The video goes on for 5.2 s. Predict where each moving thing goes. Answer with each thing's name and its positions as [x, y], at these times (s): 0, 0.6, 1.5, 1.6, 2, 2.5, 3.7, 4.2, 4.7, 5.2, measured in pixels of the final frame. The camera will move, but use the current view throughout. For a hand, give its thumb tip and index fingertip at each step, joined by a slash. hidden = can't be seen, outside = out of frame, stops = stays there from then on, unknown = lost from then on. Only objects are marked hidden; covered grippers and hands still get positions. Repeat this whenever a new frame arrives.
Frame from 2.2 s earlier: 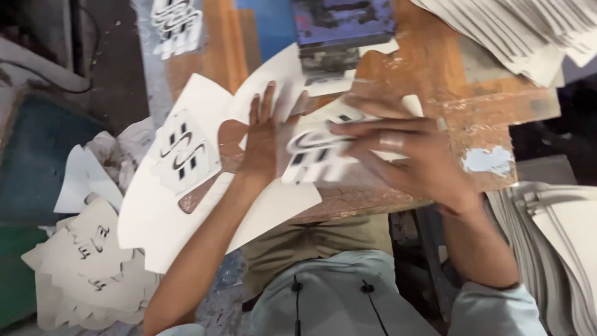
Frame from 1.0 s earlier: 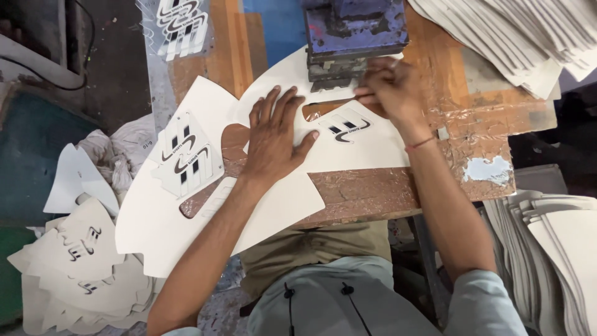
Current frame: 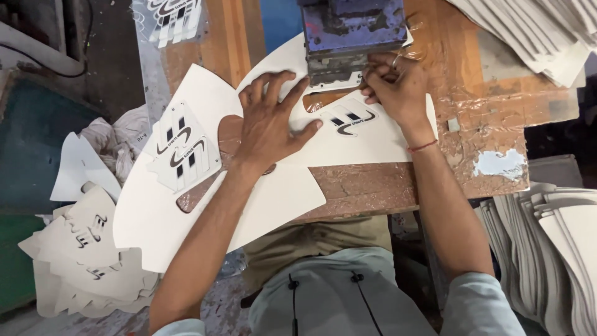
white shoe upper with logos: [152, 215] [152, 215] [251, 220] [250, 209] [249, 212] [245, 219] [83, 228] stops
white shoe upper with logos: [285, 107] [291, 106] [374, 131] [374, 131] [374, 131] [374, 131] [374, 131] [287, 132] [172, 209] [156, 201]
clear logo transfer sheet: [183, 151] [183, 151] [264, 144] [267, 136] [238, 216] [241, 322] hidden [471, 134] [485, 136] [485, 136]
clear logo transfer sheet: [336, 82] [336, 81] [329, 81] [327, 81] [327, 81] [327, 81] [327, 81] [327, 81] [194, 158] [186, 146]
left hand: [320, 126]/[305, 83] [320, 124]/[306, 81] [251, 143]/[234, 132] [257, 126]/[239, 109] [243, 232]/[244, 227] [268, 296]/[261, 297] [162, 122]/[140, 105] [295, 59]/[279, 44] [167, 161]/[116, 132] [287, 137]/[260, 77]
right hand: [367, 72]/[368, 60] [370, 70]/[368, 56] [303, 141]/[297, 121] [297, 122]/[285, 96] [294, 132]/[284, 104] [291, 140]/[278, 123] unknown

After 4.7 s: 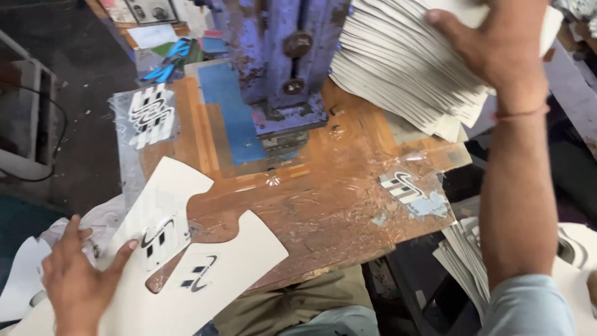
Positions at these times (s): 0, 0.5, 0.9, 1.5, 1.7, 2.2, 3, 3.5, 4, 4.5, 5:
white shoe upper with logos: [140, 294] [122, 290] stops
white shoe upper with logos: hidden [593, 35] [256, 215] [244, 184] [248, 183] [245, 170] [239, 176] [242, 176] [239, 176] [246, 180] [247, 180]
clear logo transfer sheet: [403, 187] [403, 187] [403, 187] [403, 187] [403, 187] [430, 190] [273, 169] [287, 151] [280, 147] stops
clear logo transfer sheet: [163, 238] [156, 228] stops
left hand: [136, 247]/[85, 225] [246, 205]/[219, 162] [229, 173]/[242, 151] [263, 163]/[240, 122] [270, 166]/[240, 128] [278, 191]/[264, 160] [280, 192]/[263, 166] [280, 192]/[266, 158] [279, 192]/[257, 164] [256, 147]/[256, 123] [258, 139]/[240, 105]
right hand: [437, 20]/outside [552, 77]/[546, 71] [330, 263]/[322, 254] [309, 152]/[318, 127] [318, 146]/[325, 124] [435, 201]/[444, 213] [301, 157]/[294, 151] [318, 138]/[311, 133] [306, 140]/[308, 138] stops

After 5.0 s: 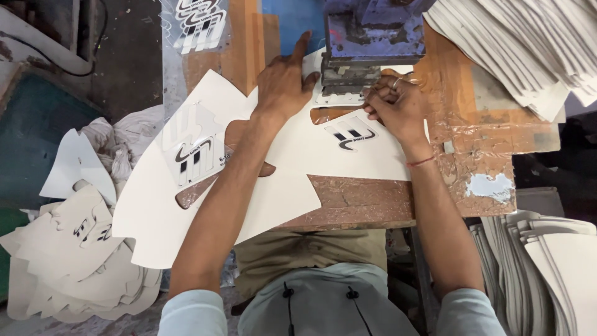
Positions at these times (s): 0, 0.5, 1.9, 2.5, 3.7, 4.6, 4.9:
white shoe upper with logos: [154, 213] [154, 213] [154, 213] [231, 229] [77, 233] [103, 219] [103, 219]
clear logo transfer sheet: [194, 154] [194, 154] [194, 154] [258, 177] hidden hidden hidden
clear logo transfer sheet: hidden hidden hidden hidden hidden [193, 21] [246, 130]
left hand: [314, 77]/[303, 30] [305, 93]/[312, 72] [304, 106]/[311, 79] [250, 153]/[237, 136] [46, 265]/[19, 257] [180, 4]/outside [234, 106]/[243, 83]
right hand: [367, 91]/[368, 90] [374, 91]/[376, 77] [377, 100]/[374, 87] [295, 174]/[299, 131] [317, 251]/[308, 230] [380, 179]/[383, 174] [370, 181]/[374, 155]

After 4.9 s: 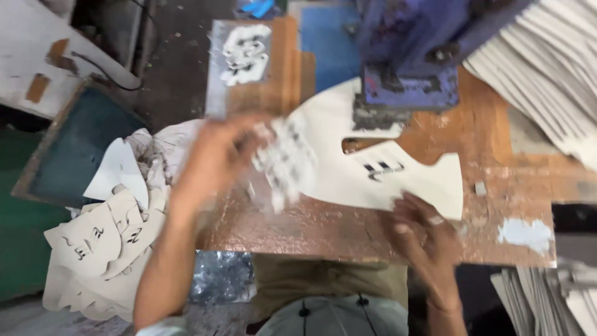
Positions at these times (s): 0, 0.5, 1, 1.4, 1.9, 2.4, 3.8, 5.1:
white shoe upper with logos: [326, 149] [324, 153] [204, 230] [202, 222] stops
white shoe upper with logos: hidden hidden hidden [560, 66] [315, 232] [316, 150] [322, 149] [322, 145]
clear logo transfer sheet: [378, 126] [378, 126] [235, 184] [243, 176] stops
clear logo transfer sheet: [283, 161] [515, 217] [547, 222] [547, 222] [547, 222] [547, 222] [381, 146] [384, 131]
left hand: [274, 138]/[285, 118] [351, 101]/[347, 82] [218, 174]/[193, 161] [297, 172]/[301, 132] [360, 218]/[353, 147] [348, 132]/[338, 83] [349, 172]/[350, 136] [356, 170]/[346, 130]
right hand: [398, 220]/[404, 195] [559, 203]/[581, 192] outside outside [409, 230]/[422, 211] [393, 141]/[417, 110] [401, 150]/[400, 126] [400, 128]/[402, 118]

